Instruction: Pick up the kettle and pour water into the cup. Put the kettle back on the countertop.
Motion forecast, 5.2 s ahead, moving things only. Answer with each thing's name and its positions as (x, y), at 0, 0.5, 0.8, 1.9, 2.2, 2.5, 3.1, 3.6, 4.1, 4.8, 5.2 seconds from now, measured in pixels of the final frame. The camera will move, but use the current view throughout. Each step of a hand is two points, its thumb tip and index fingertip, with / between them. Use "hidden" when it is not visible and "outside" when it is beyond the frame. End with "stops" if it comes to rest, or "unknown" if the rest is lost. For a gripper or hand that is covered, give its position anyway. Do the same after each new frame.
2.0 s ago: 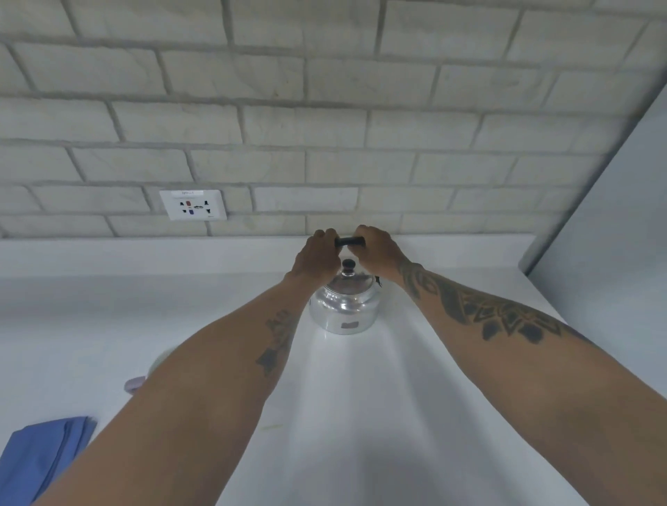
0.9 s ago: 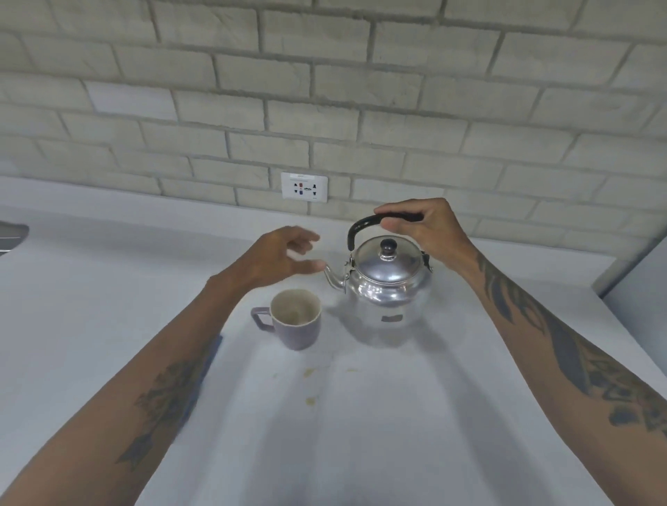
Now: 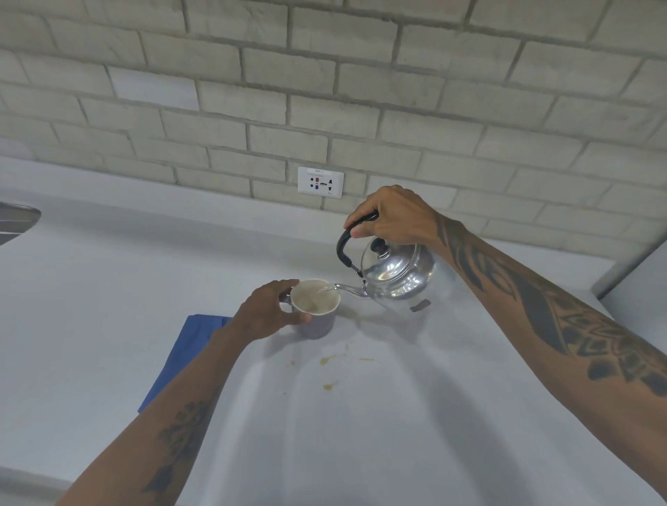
silver kettle with black handle: (399, 273) (402, 271) (403, 268) (403, 262) (403, 260) (405, 262) (404, 287) (421, 279) (455, 270) (452, 278) (440, 284)
left hand: (312, 319)/(302, 286) (312, 320)/(300, 287) (312, 319)/(300, 286) (313, 321)/(309, 288) (311, 320)/(308, 288) (312, 320)/(310, 288) (311, 320)/(299, 286) (385, 240)/(378, 205) (456, 213)/(452, 216) (457, 235)/(450, 239) (445, 239)/(442, 243)
right hand: (350, 231)/(345, 225) (349, 232)/(344, 226) (350, 229)/(344, 223) (345, 225)/(338, 220) (344, 224)/(338, 219) (348, 223)/(341, 219) (387, 228)/(381, 219) (423, 215)/(420, 204) (468, 216)/(468, 212) (477, 241)/(476, 241) (474, 246)/(465, 249)

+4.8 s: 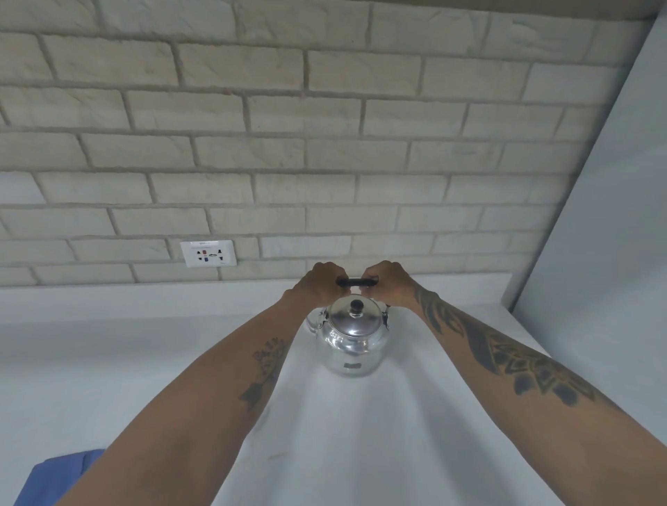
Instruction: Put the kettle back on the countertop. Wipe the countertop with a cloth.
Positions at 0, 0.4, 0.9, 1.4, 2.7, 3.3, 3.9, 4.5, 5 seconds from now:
silver kettle with black handle: (353, 335) (348, 342) (342, 344) stops
folded blue cloth: (57, 480) (57, 480) (57, 480) (57, 480) outside (167, 489) (356, 498) (352, 491) (241, 496)
left hand: (347, 290)/(341, 294) (339, 294)/(339, 297) (333, 296)/(331, 276) (223, 332)/(202, 291) outside outside outside outside outside
right hand: (367, 292)/(365, 293) (370, 295)/(363, 299) (361, 295)/(350, 286) (256, 315)/(257, 278) (50, 478)/(65, 467) (125, 474)/(128, 476) (341, 458)/(333, 442) outside/(331, 503) outside/(207, 484)

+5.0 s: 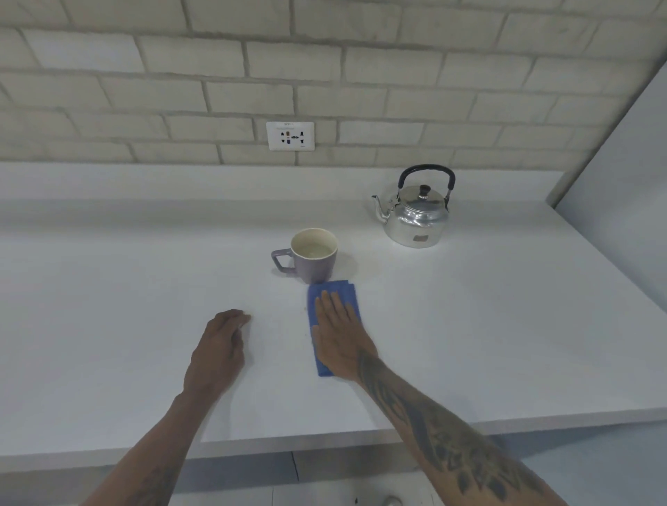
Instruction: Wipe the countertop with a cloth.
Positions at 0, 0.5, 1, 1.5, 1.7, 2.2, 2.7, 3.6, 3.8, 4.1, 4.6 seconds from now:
folded blue cloth: (333, 326) (375, 312) (301, 344) (338, 338) (378, 302) (362, 319) (367, 341) (363, 334) (322, 325) (235, 330) (205, 347)
left hand: (231, 336)/(247, 318) (230, 335)/(244, 316) (230, 333)/(243, 315) (233, 332)/(245, 313) (232, 333)/(246, 313) (235, 339)/(248, 314) (284, 328)/(284, 305) (359, 359)/(345, 357) (317, 355)/(302, 353) (235, 364)/(220, 366) (192, 386)/(182, 385)
right hand: (320, 325)/(325, 303) (356, 308)/(371, 287) (290, 340)/(295, 323) (330, 341)/(324, 310) (369, 299)/(369, 277) (348, 318)/(353, 291) (353, 308)/(356, 289) (359, 295)/(361, 294) (324, 279)/(331, 278) (236, 278)/(239, 276) (222, 299)/(217, 301)

